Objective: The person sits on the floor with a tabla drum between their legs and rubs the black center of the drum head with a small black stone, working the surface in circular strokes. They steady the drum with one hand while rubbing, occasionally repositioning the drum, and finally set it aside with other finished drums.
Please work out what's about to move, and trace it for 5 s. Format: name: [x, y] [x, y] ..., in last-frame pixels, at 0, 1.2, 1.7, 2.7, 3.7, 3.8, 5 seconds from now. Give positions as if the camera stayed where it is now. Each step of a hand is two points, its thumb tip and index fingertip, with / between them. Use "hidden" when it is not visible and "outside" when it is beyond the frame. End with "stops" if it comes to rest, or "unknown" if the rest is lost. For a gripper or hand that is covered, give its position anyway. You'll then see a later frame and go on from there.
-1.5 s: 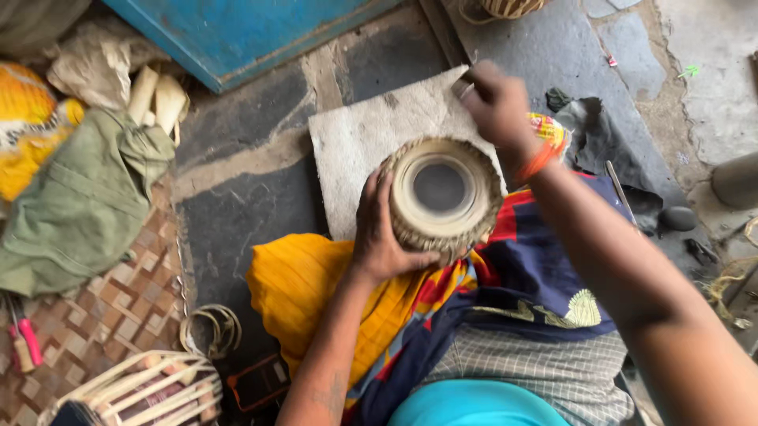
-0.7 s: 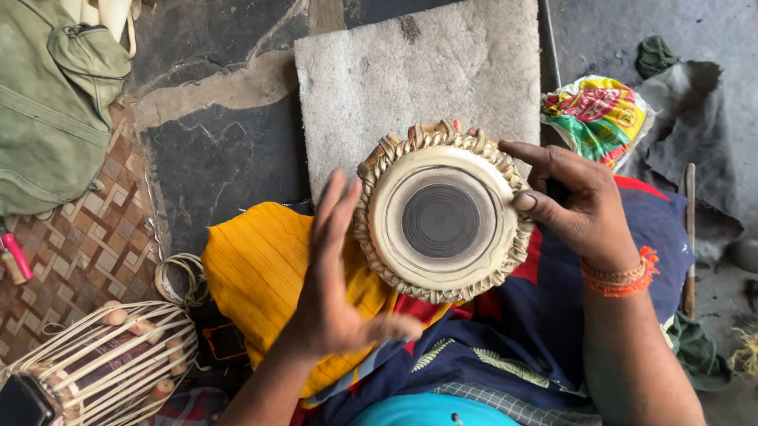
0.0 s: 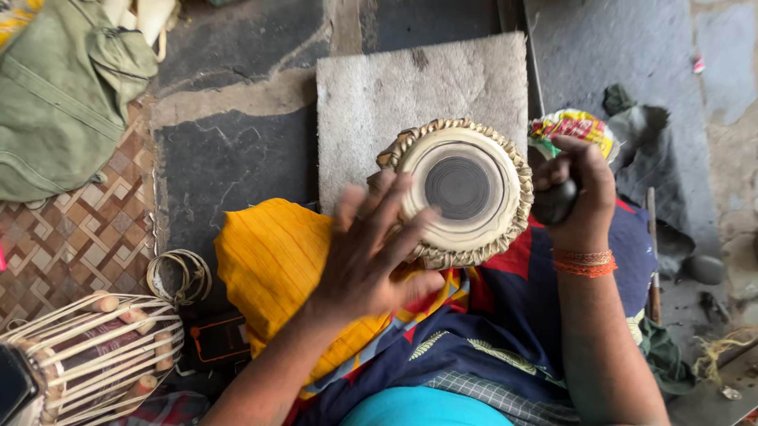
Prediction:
small tabla drum with black center: [456, 193] [453, 172] [453, 177] [453, 184] [459, 188] [456, 187] [417, 160]
small smooth black stone: [553, 202] [394, 241] [436, 269] [334, 219] [340, 181] [342, 179] hidden
left hand: [437, 288]/[432, 211] [421, 246]/[397, 205] [460, 279]/[456, 247] [354, 209]/[332, 194] [340, 148]/[340, 151] [344, 145]/[346, 142] [473, 128]/[481, 116]
right hand: [597, 150]/[561, 145] [471, 207]/[479, 158] [494, 225]/[491, 194] [473, 238]/[483, 179] [519, 234]/[522, 161] [499, 231]/[501, 161] [422, 227]/[491, 130]

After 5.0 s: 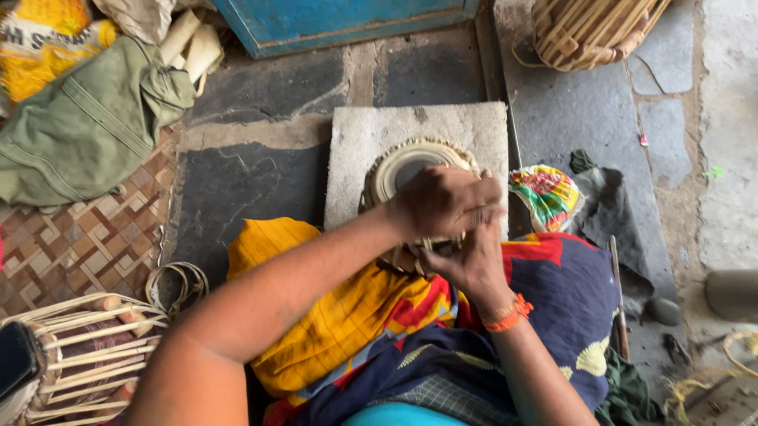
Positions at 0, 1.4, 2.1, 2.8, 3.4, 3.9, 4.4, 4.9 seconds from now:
small tabla drum with black center: [417, 195] [422, 196] [428, 209] [427, 201] [430, 199] [434, 219] [450, 245] [444, 234]
left hand: [463, 176]/[470, 167] [474, 197]/[482, 189] [478, 179]/[486, 170] [511, 192]/[520, 185] [504, 194]/[506, 185] [479, 221]/[480, 213] [478, 241]/[477, 233] [478, 237]/[477, 229]
right hand: [417, 254]/[478, 175] [426, 264]/[484, 188] [428, 262]/[492, 185] [435, 267]/[489, 194] [438, 269]/[491, 194] [450, 276]/[503, 208] [449, 307]/[513, 227] [448, 301]/[506, 221]

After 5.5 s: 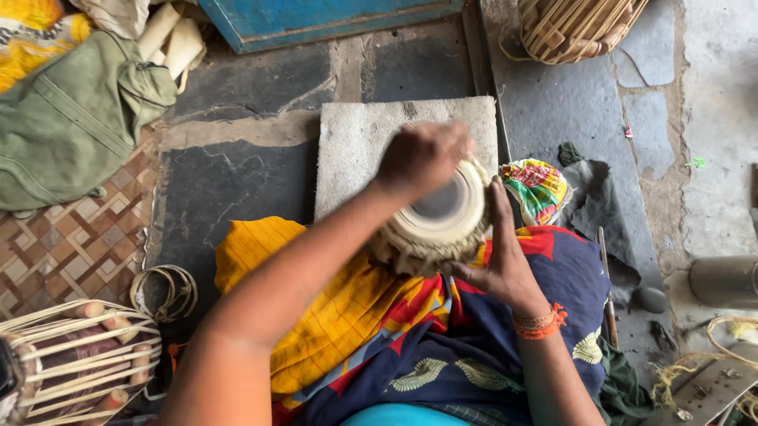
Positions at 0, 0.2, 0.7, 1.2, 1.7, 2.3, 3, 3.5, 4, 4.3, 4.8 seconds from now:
small tabla drum with black center: [432, 211] [424, 204] [420, 198] [423, 211] [427, 207] [425, 208] [417, 199] [425, 201] [437, 208] [439, 207] [460, 216]
left hand: [469, 177]/[467, 172] [468, 179]/[466, 174] [463, 188]/[461, 184] [467, 172]/[466, 169] [473, 150]/[471, 149] unknown
right hand: [442, 266]/[492, 183] [435, 261]/[486, 189] [436, 261]/[483, 196] [438, 262]/[489, 196] [438, 252]/[488, 182] [437, 252]/[486, 183] [438, 259]/[479, 197] [440, 260]/[483, 194] [453, 256]/[493, 191] [469, 249]/[504, 188] [465, 191]/[480, 186]

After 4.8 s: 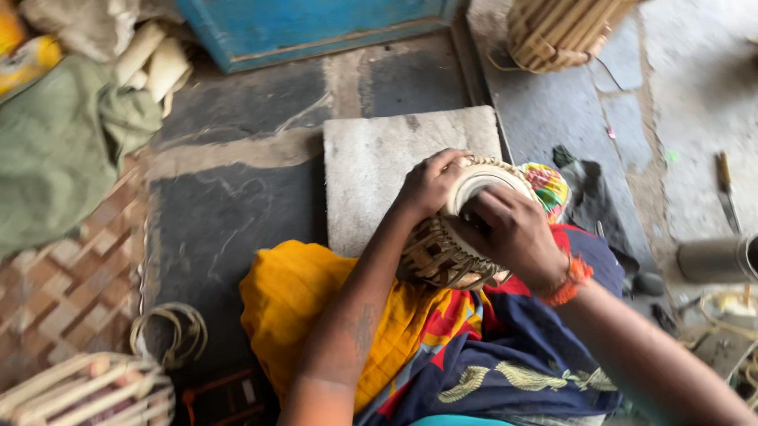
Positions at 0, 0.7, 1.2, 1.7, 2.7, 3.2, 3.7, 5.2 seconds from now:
left hand: [456, 161]/[462, 155] [460, 171]/[468, 160] [453, 167]/[461, 160] [453, 169]/[461, 161] [442, 168]/[446, 162] [439, 168]/[421, 152] [439, 169]/[445, 161] [434, 171]/[436, 162]
right hand: [477, 201]/[492, 195] [471, 201]/[483, 177] [454, 221]/[470, 199] [462, 243]/[469, 217] [453, 198]/[456, 173] [447, 237]/[446, 211] [449, 219]/[452, 194] [449, 207]/[451, 188]

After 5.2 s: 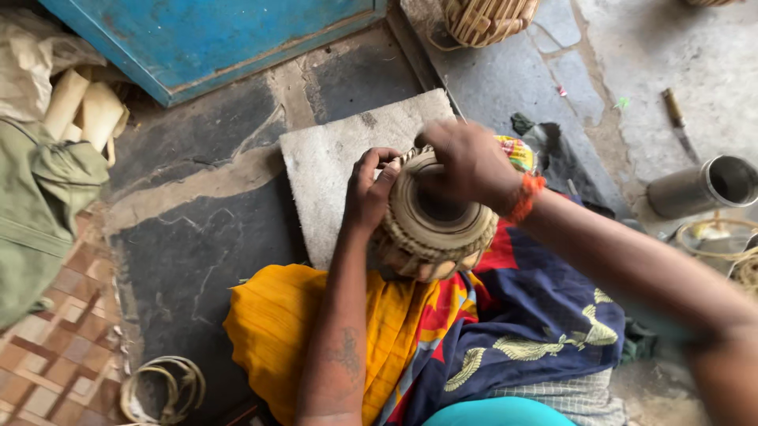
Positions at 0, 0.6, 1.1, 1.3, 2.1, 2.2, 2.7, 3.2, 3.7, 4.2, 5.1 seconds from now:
small tabla drum with black center: [436, 215] [439, 218] [434, 214] [442, 209] [445, 217] [446, 211] [446, 220] [443, 214] [443, 220] [439, 216] [453, 218]
left hand: [396, 165]/[397, 155] [398, 163]/[400, 160] [390, 162]/[387, 167] [399, 167]/[391, 158] [398, 164]/[402, 155] [395, 166]/[405, 156] [401, 167]/[406, 157] [395, 170]/[403, 160] [398, 168]/[405, 157] [409, 175]/[406, 147] [410, 177]/[408, 165]
right hand: [419, 198]/[416, 178] [428, 203]/[426, 180] [415, 192]/[420, 171] [421, 219]/[413, 199] [412, 197]/[408, 181] [414, 192]/[406, 173] [403, 208]/[406, 185] [405, 222]/[407, 197] [420, 219]/[428, 192] [419, 208]/[428, 179] [442, 218]/[451, 190]

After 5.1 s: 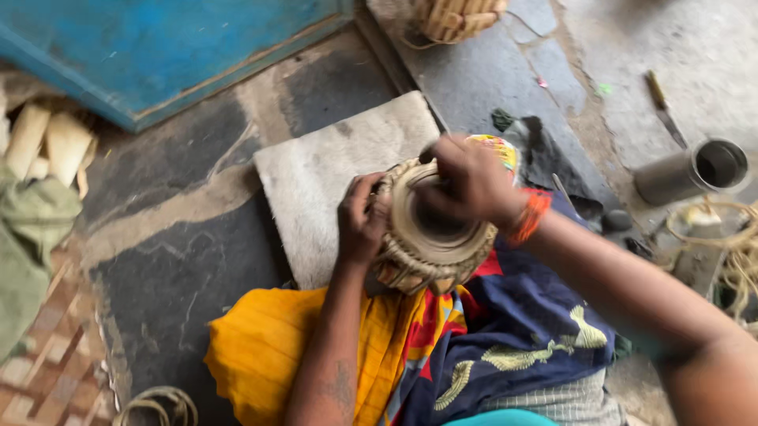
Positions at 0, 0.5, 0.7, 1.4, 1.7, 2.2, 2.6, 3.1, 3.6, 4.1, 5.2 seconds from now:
small tabla drum with black center: [434, 227] [434, 221] [429, 224] [425, 223] [427, 215] [428, 229] [428, 216] [417, 218] [390, 214] [388, 203] [359, 208]
left hand: [386, 190]/[384, 176] [383, 189]/[382, 175] [383, 190]/[382, 176] [376, 187]/[377, 173] [375, 186]/[376, 173] [376, 188]/[376, 173] [373, 187]/[376, 173] [364, 179]/[366, 167] [334, 178]/[339, 163] [336, 189]/[335, 165] [373, 151]/[363, 149]
right hand: [421, 229]/[429, 199] [404, 234]/[413, 205] [399, 244]/[407, 212] [386, 224]/[396, 196] [381, 232]/[394, 202] [389, 229]/[387, 195] [397, 225]/[388, 200] [398, 212]/[392, 186] [364, 206]/[356, 172] [347, 202]/[345, 187] [377, 261]/[405, 172]

